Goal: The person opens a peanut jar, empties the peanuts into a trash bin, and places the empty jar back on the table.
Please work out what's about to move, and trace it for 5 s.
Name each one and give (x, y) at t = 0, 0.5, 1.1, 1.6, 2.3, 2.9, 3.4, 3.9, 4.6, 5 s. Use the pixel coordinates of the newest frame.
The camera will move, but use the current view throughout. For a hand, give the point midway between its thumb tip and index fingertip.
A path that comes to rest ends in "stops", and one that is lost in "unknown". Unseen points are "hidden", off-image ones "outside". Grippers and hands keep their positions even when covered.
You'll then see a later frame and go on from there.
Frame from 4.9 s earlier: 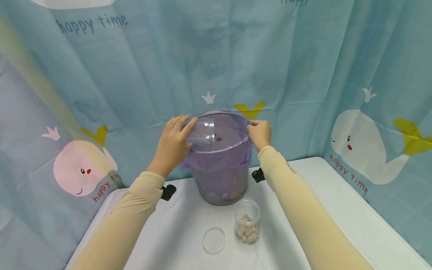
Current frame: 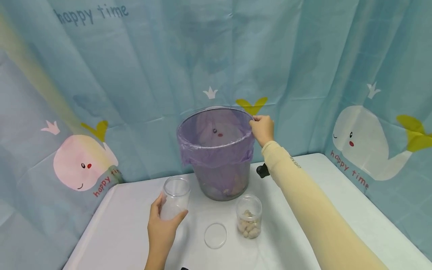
clear plastic jar without lid: (175, 199) (176, 206) (177, 214) (178, 217) (180, 220) (181, 222) (182, 222) (180, 223) stops
left hand: (169, 203) (171, 211) (170, 219) (171, 224) unknown

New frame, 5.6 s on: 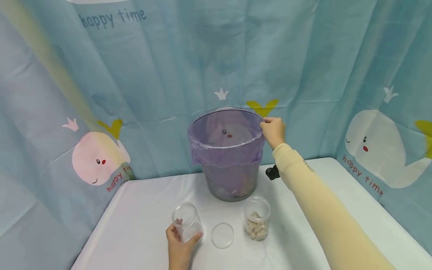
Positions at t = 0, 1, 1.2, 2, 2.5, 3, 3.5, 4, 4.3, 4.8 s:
left hand: (184, 229) (176, 243) (177, 246) (192, 254) (205, 252) (219, 244) (230, 235) (238, 230) (242, 227) (246, 224)
right hand: (259, 120) (260, 121) (268, 123) (283, 170) (281, 189) (271, 197) (266, 202) (264, 202) (263, 203) (261, 206)

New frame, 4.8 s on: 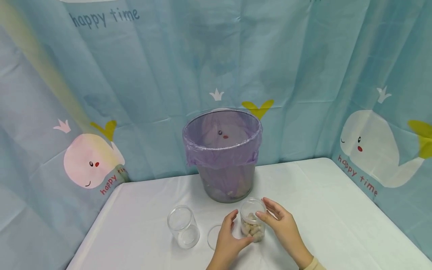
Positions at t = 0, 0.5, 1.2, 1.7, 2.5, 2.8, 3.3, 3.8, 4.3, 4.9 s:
clear plastic peanut jar with lid: (252, 220) (253, 219) (253, 218) (253, 218) (250, 217) (248, 214) (244, 208) (238, 202) (235, 196) (235, 193)
left hand: (242, 225) (245, 224) (249, 225) (250, 225) (248, 226) (245, 223) (240, 216) (233, 209) (228, 204) (225, 201)
right hand: (257, 207) (255, 208) (254, 209) (254, 210) (252, 209) (251, 206) (248, 201) (244, 195) (244, 190) (244, 188)

